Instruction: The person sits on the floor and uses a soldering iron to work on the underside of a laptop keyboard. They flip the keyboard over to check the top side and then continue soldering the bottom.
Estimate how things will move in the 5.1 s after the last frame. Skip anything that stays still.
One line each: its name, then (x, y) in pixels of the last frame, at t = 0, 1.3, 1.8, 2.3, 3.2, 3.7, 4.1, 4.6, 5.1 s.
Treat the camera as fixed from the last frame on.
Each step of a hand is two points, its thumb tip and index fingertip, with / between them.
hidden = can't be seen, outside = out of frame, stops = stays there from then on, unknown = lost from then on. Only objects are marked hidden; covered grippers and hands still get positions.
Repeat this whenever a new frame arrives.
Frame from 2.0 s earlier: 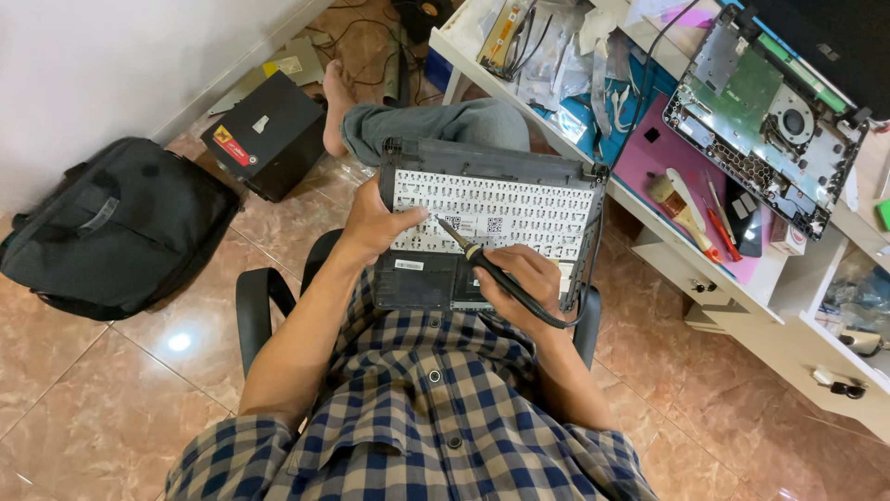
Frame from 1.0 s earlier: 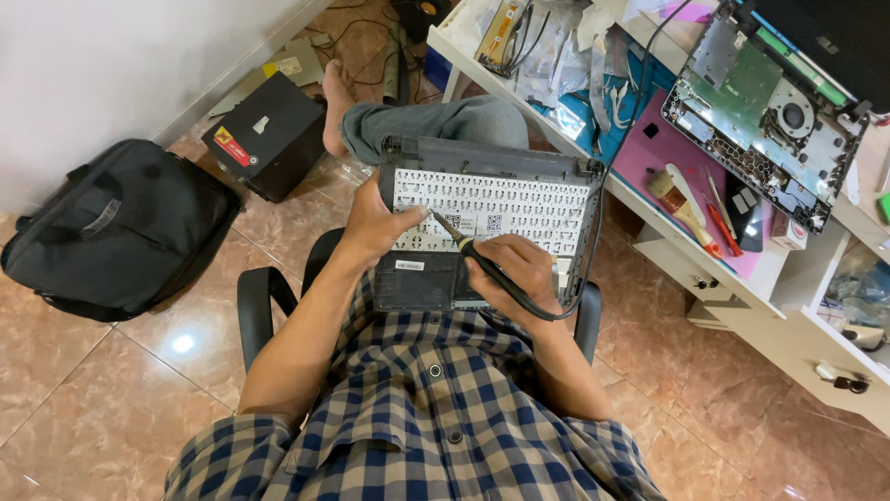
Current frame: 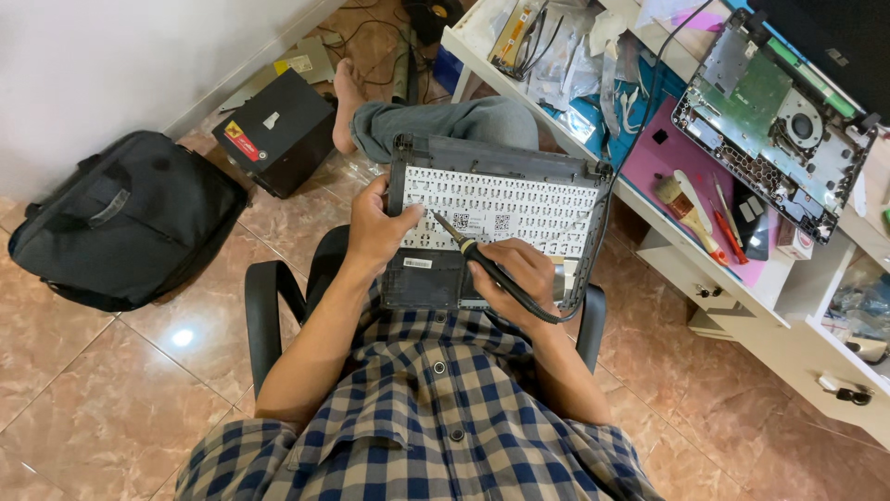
black laptop top case with silver keyboard backplate: (495, 225) (495, 226) (494, 228) (497, 230) (504, 226) (499, 227) (490, 231) (475, 234) (475, 235)
soldering iron with black handle: (483, 259) (482, 258) (499, 256) (569, 253) (609, 259) (621, 264) (613, 273) (576, 281) (520, 284)
left hand: (421, 207)/(413, 184) (402, 203)/(393, 208) (401, 205)/(393, 208) (402, 211)/(399, 207) (484, 190)/(487, 146) (484, 207)/(493, 169) (462, 224)/(478, 190) (460, 225)/(486, 177) (459, 221)/(488, 181)
right hand: (471, 259)/(476, 248) (474, 260)/(479, 248) (485, 258)/(494, 248) (556, 251)/(568, 240) (600, 259)/(606, 250) (614, 264)/(619, 253) (606, 272)/(613, 260) (562, 282)/(569, 270) (509, 284)/(514, 271)

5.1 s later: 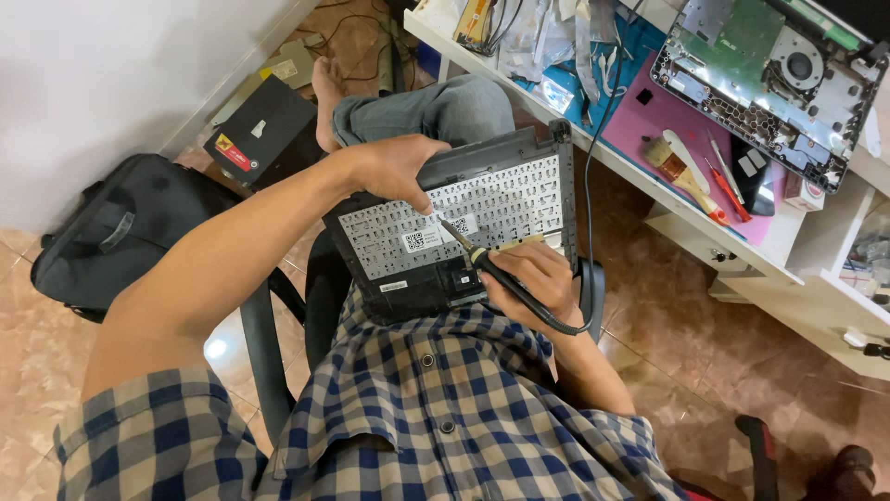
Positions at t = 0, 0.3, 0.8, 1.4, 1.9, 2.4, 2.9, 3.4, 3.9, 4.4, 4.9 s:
black laptop top case with silver keyboard backplate: (455, 223) (450, 217) (474, 165) (471, 198) stops
soldering iron with black handle: (492, 269) (513, 272) (586, 274) (531, 283) (499, 285) (488, 281) (487, 280) (494, 271) stops
left hand: (435, 210)/(463, 166) (429, 203)/(444, 172) (444, 199)/(424, 181) (446, 234)/(428, 212) (441, 234)/(423, 209) (440, 233)/(423, 210) (442, 232)/(425, 208) (442, 223)/(424, 200) (443, 222)/(429, 192) stops
right hand: (481, 269)/(485, 256) (503, 274)/(507, 261) (573, 284)/(587, 264) (520, 281)/(523, 269) (488, 280)/(489, 271) (478, 281)/(477, 268) (474, 279)/(475, 270) (481, 271)/(485, 260) (477, 271)/(481, 260) stops

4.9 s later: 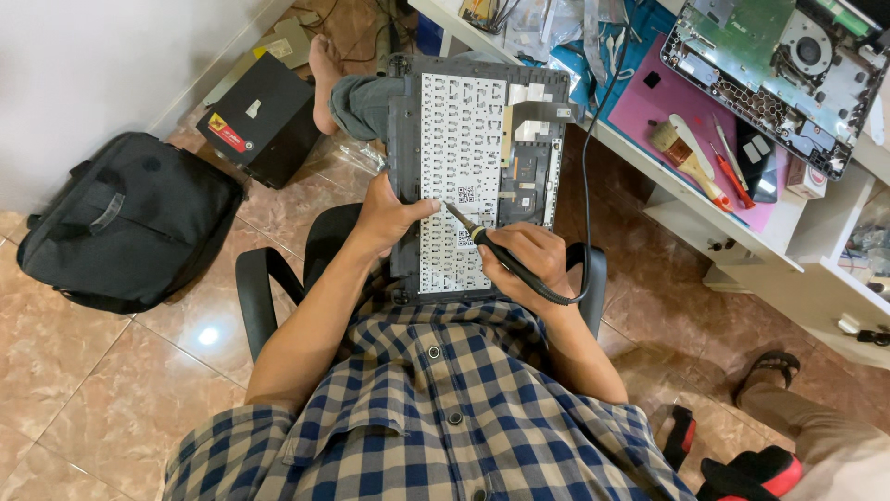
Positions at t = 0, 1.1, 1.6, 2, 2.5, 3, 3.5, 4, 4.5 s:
soldering iron with black handle: (495, 248) (523, 241) (518, 241) (506, 241) (504, 239) (500, 236) (500, 234) (520, 228) (597, 227)
left hand: (445, 203)/(429, 171) (445, 204)/(431, 174) (440, 189)/(427, 181) (443, 186)/(423, 168) (447, 187)/(433, 162) (446, 185)/(434, 163) (448, 186)/(434, 167) (445, 189)/(434, 162) (439, 183)/(426, 155)
right hand: (480, 244)/(484, 235) (511, 234)/(516, 227) (505, 238)/(512, 230) (493, 235)/(497, 226) (489, 235)/(494, 226) (486, 232)/(491, 224) (484, 228)/(491, 220) (505, 223)/(514, 219) (582, 219)/(593, 213)

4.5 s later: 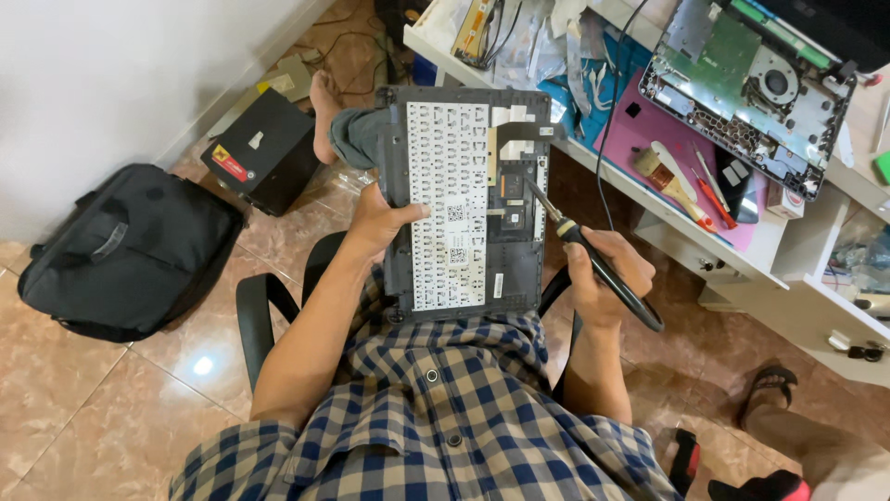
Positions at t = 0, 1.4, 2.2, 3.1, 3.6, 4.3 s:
black laptop top case with silver keyboard backplate: (463, 203) (450, 121) (447, 121) (460, 179) (459, 184) (462, 196)
soldering iron with black handle: (584, 248) (661, 237) (575, 183) (507, 216) (499, 214) (487, 219)
left hand: (434, 208)/(421, 182) (423, 128)/(359, 52) (415, 99)/(407, 61) (430, 154)/(421, 137) (435, 159)/(419, 140) (439, 170)/(428, 149)
right hand: (569, 240)/(580, 235) (667, 242)/(676, 231) (567, 181)/(575, 175) (495, 213)/(504, 206) (486, 210)/(493, 200) (475, 217)/(480, 207)

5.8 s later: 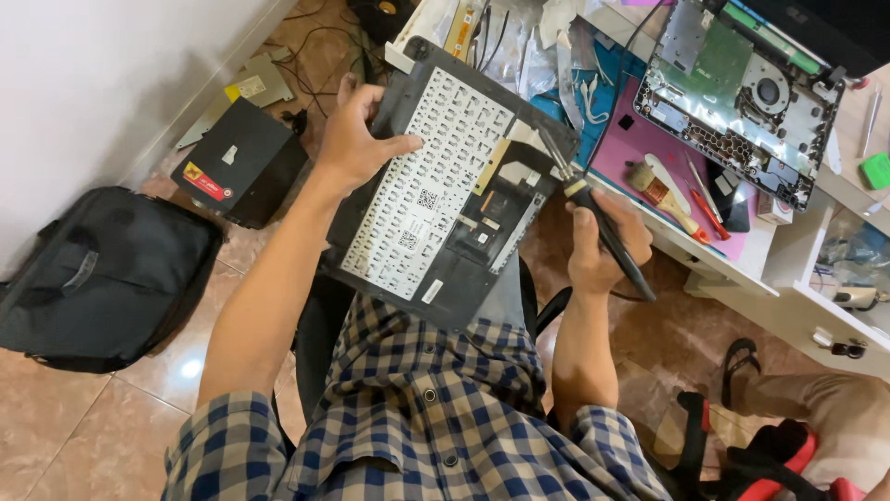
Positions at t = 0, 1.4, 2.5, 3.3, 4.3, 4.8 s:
black laptop top case with silver keyboard backplate: (445, 188) (439, 186) (434, 189) (428, 184) (439, 169) (440, 172)
soldering iron with black handle: (592, 210) (589, 209) (515, 198) (576, 207) (600, 186) (531, 198)
left hand: (420, 140)/(395, 116) (461, 154)/(467, 71) (450, 161)/(466, 70) (449, 152)/(447, 70) (456, 153)/(461, 48) (463, 157)/(465, 49)
right hand: (586, 207)/(594, 194) (581, 206)/(597, 187) (499, 198)/(504, 191) (574, 215)/(581, 198) (597, 187)/(605, 173) (514, 194)/(524, 192)

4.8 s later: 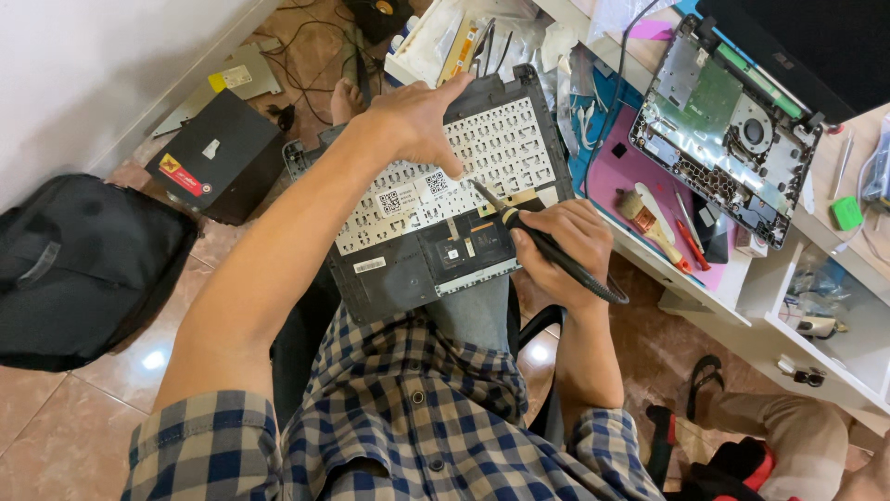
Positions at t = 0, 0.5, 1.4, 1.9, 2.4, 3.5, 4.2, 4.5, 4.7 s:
black laptop top case with silver keyboard backplate: (437, 195) (434, 195) (432, 198) (433, 198) (438, 175) (432, 186) (429, 192) (424, 192) (422, 191)
soldering iron with black handle: (530, 232) (518, 225) (591, 228) (597, 220) (600, 203) (587, 214) (566, 236) (557, 230) (550, 228)
left hand: (462, 183)/(470, 73) (459, 182)/(468, 73) (455, 179)/(453, 72) (457, 211)/(445, 80) (469, 178)/(441, 56) (467, 176)/(449, 61) (470, 181)/(461, 75) stops
right hand: (514, 228)/(522, 225) (503, 221)/(510, 217) (592, 228)/(600, 227) (603, 222)/(605, 221) (607, 202)/(613, 202) (591, 208)/(593, 209) (550, 227)/(555, 221) (539, 223)/(544, 217) (532, 224)/(538, 218)

